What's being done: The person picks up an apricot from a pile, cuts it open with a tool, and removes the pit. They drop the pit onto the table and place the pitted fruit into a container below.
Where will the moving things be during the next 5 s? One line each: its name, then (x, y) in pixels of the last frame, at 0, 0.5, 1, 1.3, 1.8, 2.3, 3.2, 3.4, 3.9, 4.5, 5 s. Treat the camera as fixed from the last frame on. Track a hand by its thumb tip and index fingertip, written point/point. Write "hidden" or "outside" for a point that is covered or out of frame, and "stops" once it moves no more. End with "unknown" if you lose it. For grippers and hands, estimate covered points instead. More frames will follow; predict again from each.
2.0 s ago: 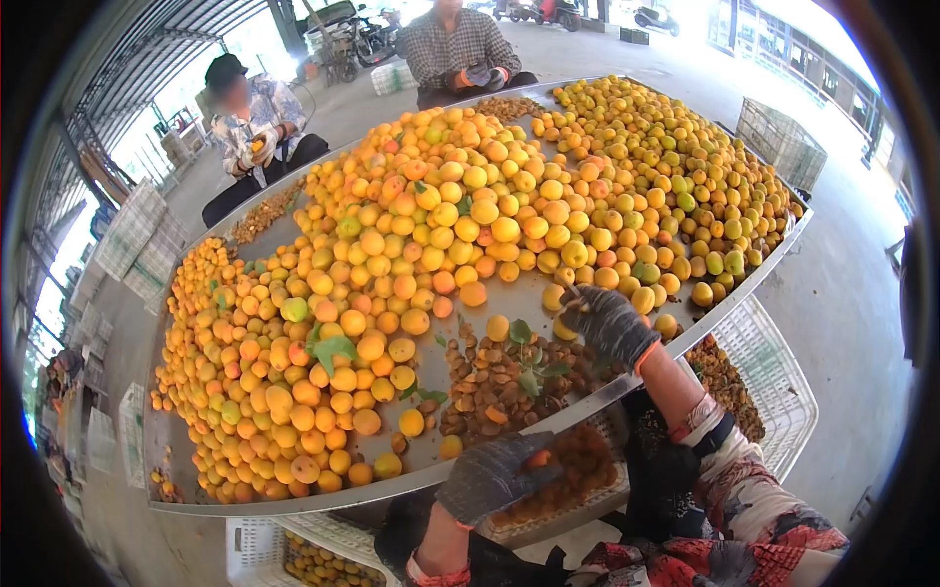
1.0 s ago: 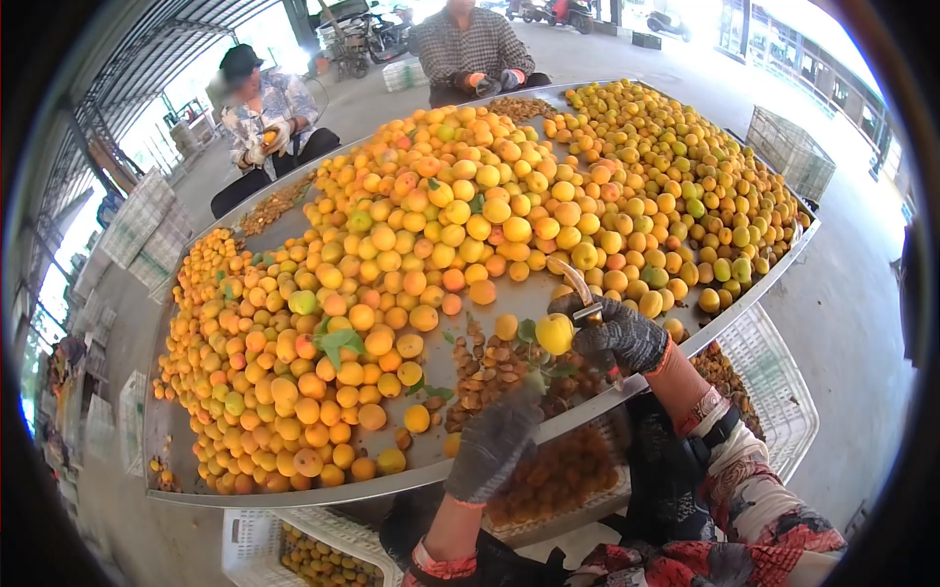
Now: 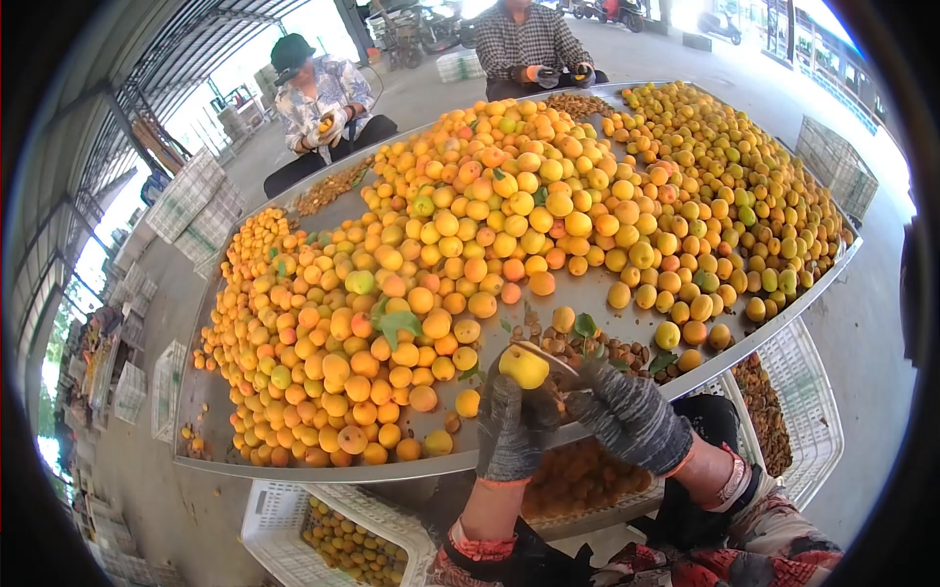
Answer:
curved pitting knife: (561, 367) (549, 371) (569, 387) (562, 383) (557, 380) (553, 376) (526, 380) (523, 382) (540, 388) (546, 389) (532, 384)
yellow apricot: (524, 365) (523, 371) (537, 390) (542, 385) (528, 382) (527, 378) (510, 374) (502, 376) (515, 383) (526, 378) (519, 383)
left hand: (503, 378)/(525, 363) (504, 385)/(515, 360) (539, 408)/(524, 366) (551, 402)/(536, 365) (535, 393)/(525, 362) (524, 385)/(524, 366) (493, 383)/(507, 371) (501, 385)/(506, 371) (530, 382)/(526, 373) (519, 379)/(525, 370) (516, 385)/(520, 376)
right hand: (586, 409)/(580, 371) (568, 418)/(563, 385) (599, 431)/(580, 400) (594, 428)/(567, 400) (570, 419)/(554, 388) (563, 421)/(548, 390) (536, 425)/(535, 388) (540, 422)/(535, 385) (562, 427)/(538, 404) (559, 417)/(554, 395) (564, 429)/(542, 403)

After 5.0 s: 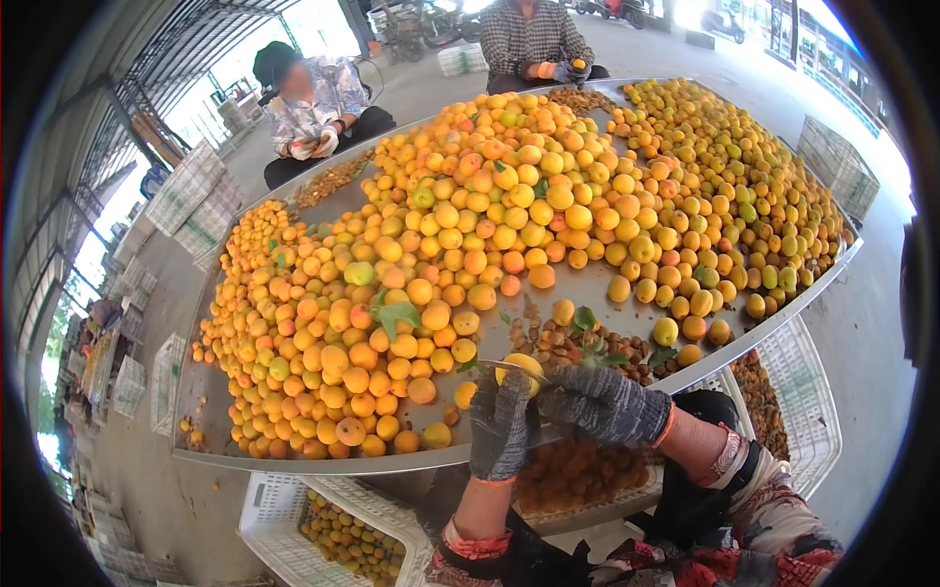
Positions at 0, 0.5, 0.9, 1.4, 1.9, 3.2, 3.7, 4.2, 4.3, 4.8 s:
curved pitting knife: (532, 376) (536, 383) (586, 373) (554, 361) (557, 359) (651, 285) (621, 292) (597, 278) (609, 283) (563, 288)
yellow apricot: (519, 374) (530, 381) (510, 373) (547, 385) (532, 375) (547, 390) (549, 401) (551, 394) (550, 393) (553, 385)
left hand: (515, 376)/(519, 368) (542, 393)/(536, 375) (504, 370)/(521, 366) (527, 368)/(547, 357) (498, 355)/(521, 348) (527, 367)/(546, 358) (543, 389)/(531, 373) (552, 378)/(536, 359) (549, 373)/(539, 358) (561, 386)/(543, 361)
right hand: (563, 422)/(541, 395) (576, 424)/(552, 401) (594, 404)/(584, 382) (550, 411)/(537, 360) (540, 401)/(543, 344) (629, 287)/(619, 256) (606, 295)/(595, 283) (577, 290)/(565, 283) (587, 291)/(577, 281) (542, 312)/(532, 297)

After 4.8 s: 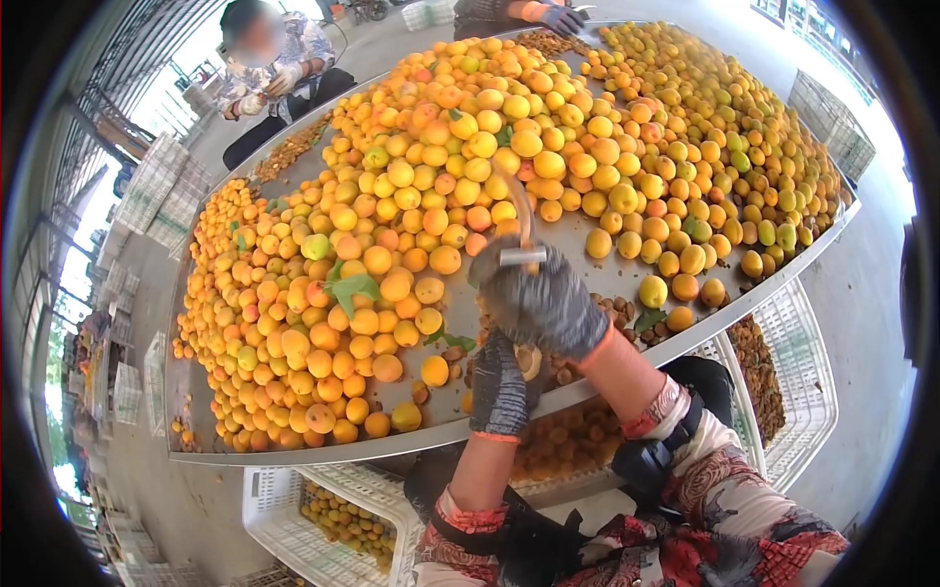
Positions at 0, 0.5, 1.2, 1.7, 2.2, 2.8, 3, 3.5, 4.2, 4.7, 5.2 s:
curved pitting knife: (523, 254) (556, 243) (568, 273) (486, 227) (497, 306) (503, 308) (497, 319) (495, 324) (500, 333) (500, 336) (495, 345)
yellow apricot: (526, 358) (514, 339) (566, 405) hidden hidden hidden hidden hidden hidden hidden hidden
orange-red apricot: (508, 230) (508, 230) (508, 230) (485, 283) (462, 335) (482, 333) (475, 332) (476, 333) (478, 330) (472, 327) (466, 335)
left hand: (536, 359)/(514, 331) (491, 309)/(514, 300) (581, 401)/(566, 363) (502, 367)/(503, 349) (428, 340)/(456, 323) (457, 340)/(470, 308) (453, 344)/(462, 308) (469, 346)/(473, 314) (465, 341)/(476, 327) (458, 337)/(475, 322) (471, 338)/(472, 330)
right hand: (498, 285)/(487, 267) (535, 255)/(529, 238) (559, 294)/(559, 280) (495, 262)/(491, 231) (516, 355)/(503, 327) (533, 368)/(515, 342) (532, 376)/(510, 349) (523, 376)/(506, 333) (518, 385)/(499, 354) (518, 385)/(498, 345) (512, 388)/(493, 346)

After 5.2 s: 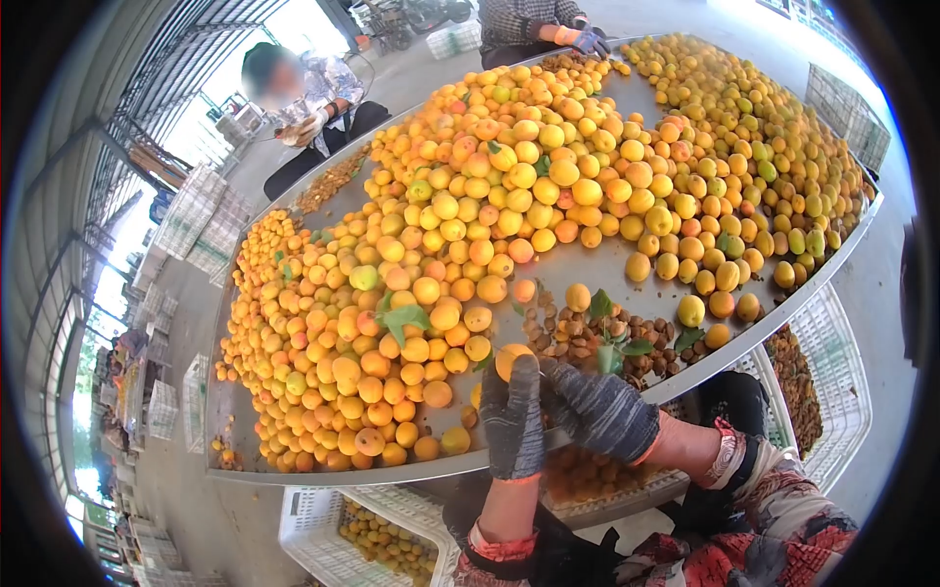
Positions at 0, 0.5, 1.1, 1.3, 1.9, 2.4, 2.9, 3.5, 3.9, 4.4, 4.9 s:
curved pitting knife: (543, 370) (554, 366) (543, 361) (556, 367) (584, 356) (576, 345) (580, 359) (602, 397) (600, 409) (570, 374) (636, 297)
orange-red apricot: (514, 361) (530, 357) (522, 357) (525, 358) (501, 360) (571, 372) (566, 374) (515, 377) (518, 373) (542, 375) (561, 376)
left hand: (521, 364)/(521, 356) (531, 360)/(527, 347) (505, 361)/(519, 352) (532, 359)/(533, 354) (490, 356)/(512, 356) (557, 369)/(564, 362) (538, 351)/(563, 338) (488, 369)/(515, 357) (493, 362)/(524, 358) (512, 362)/(541, 354) (538, 361)/(550, 348)
right hand: (559, 409)/(542, 370) (576, 405)/(553, 378) (565, 402)/(552, 374) (564, 401)/(554, 378) (593, 389)/(580, 370) (575, 399)/(561, 345) (563, 398)/(561, 341) (604, 443)/(586, 396) (605, 456)/(582, 417) (570, 404)/(559, 369) (620, 295)/(610, 290)

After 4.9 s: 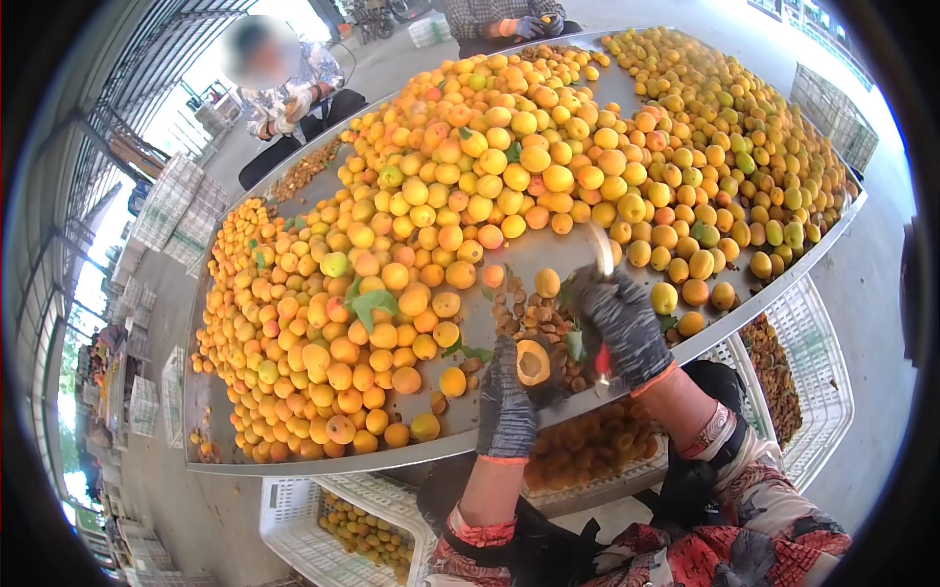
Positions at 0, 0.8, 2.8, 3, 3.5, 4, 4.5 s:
curved pitting knife: (605, 282) (593, 243) (554, 296) (544, 287) (507, 307) (464, 330) (466, 341)
orange-red apricot: (530, 362) (539, 362) (516, 365) (574, 417) hidden hidden hidden
left hand: (505, 347)/(518, 333) (532, 350)/(520, 337) (522, 350)/(497, 335) (592, 419)/(576, 392) (521, 389)/(518, 369) (442, 352)/(460, 343) (413, 350)/(466, 327)
right hand: (588, 280)/(579, 275) (569, 253)/(563, 239) (549, 325)/(541, 312) (540, 313)/(536, 300) (466, 283)/(451, 260) (479, 368)/(453, 318) (491, 388)/(482, 346)

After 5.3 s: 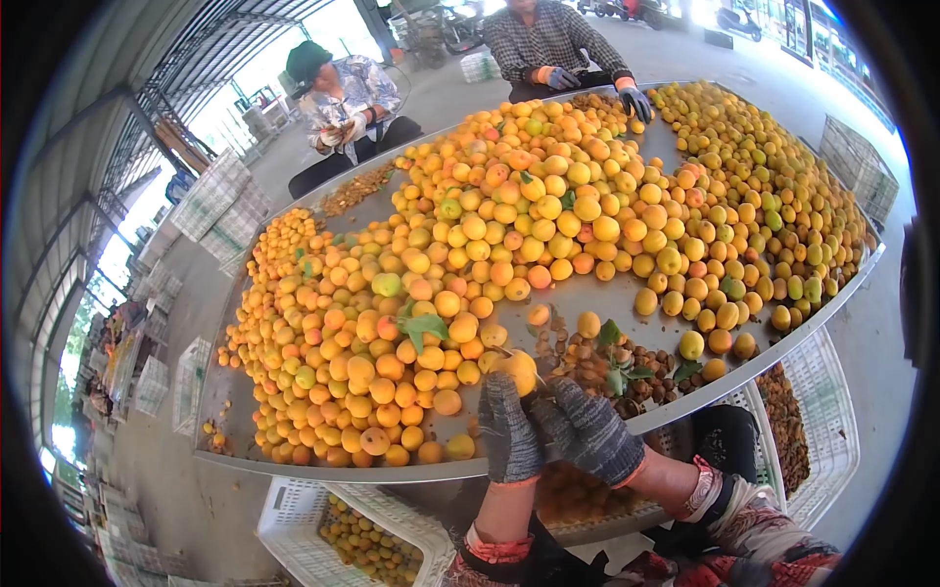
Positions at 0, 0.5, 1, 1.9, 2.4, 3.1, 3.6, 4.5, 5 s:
curved pitting knife: (535, 376) (518, 352) (526, 376) (553, 370) (547, 384) (542, 385) (541, 371) (547, 382) (558, 384)
golden-orange apricot: (515, 373) (524, 373) (516, 373) (539, 375) (528, 375) (523, 374) (530, 368) (529, 372) (549, 386)
left hand: (492, 376)/(505, 356) (514, 377)/(515, 360) (496, 372)/(518, 360) (544, 378)/(536, 365) (525, 372)/(523, 363) (511, 369)/(517, 361) (532, 371)/(537, 365) (512, 368)/(530, 367) (569, 391)/(554, 379)
right hand: (540, 435)/(531, 400) (554, 425)/(535, 402) (549, 427)/(538, 388) (582, 416)/(562, 387) (559, 418)/(551, 393) (560, 415)/(547, 385) (568, 420)/(549, 391) (565, 419)/(550, 388) (593, 424)/(573, 403)

